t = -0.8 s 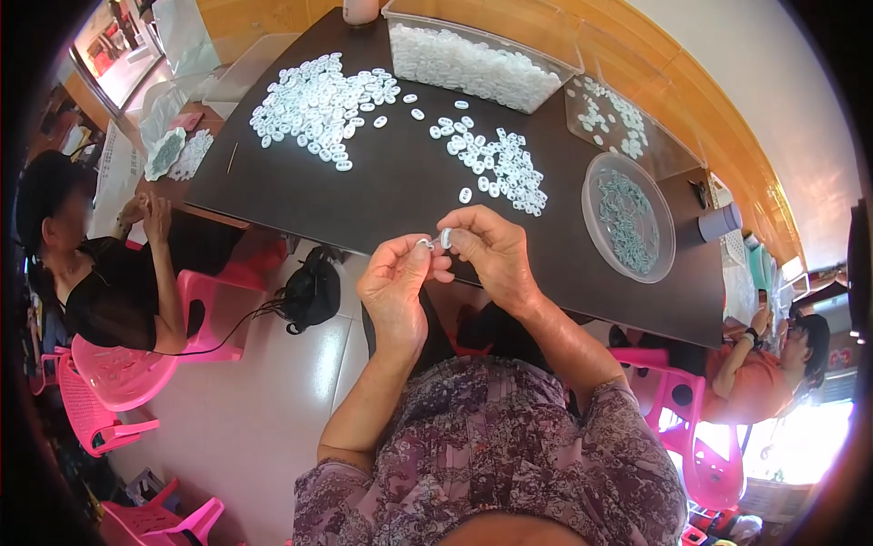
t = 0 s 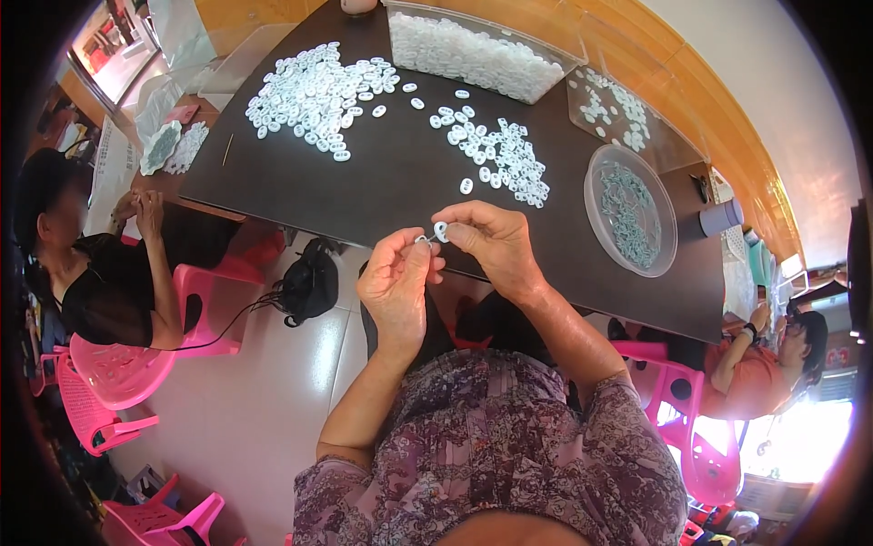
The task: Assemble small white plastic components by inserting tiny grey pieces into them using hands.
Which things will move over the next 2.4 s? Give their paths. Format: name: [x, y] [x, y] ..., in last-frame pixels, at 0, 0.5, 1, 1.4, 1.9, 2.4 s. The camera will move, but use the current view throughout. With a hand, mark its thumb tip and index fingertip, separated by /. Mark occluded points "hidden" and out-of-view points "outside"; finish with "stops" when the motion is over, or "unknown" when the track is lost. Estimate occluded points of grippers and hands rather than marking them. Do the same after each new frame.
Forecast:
small white oval plastic piece: [441, 231] [437, 232] [420, 237] [426, 185] [426, 183] [418, 184]
left hand: [420, 245]/[421, 230] [424, 245]/[425, 232] [419, 241]/[420, 225] [419, 190]/[422, 176] stops
right hand: [451, 229]/[438, 217] [447, 232]/[437, 221] [435, 233]/[428, 228] [438, 184]/[431, 179] [441, 181]/[433, 175] [431, 186]/[419, 174]

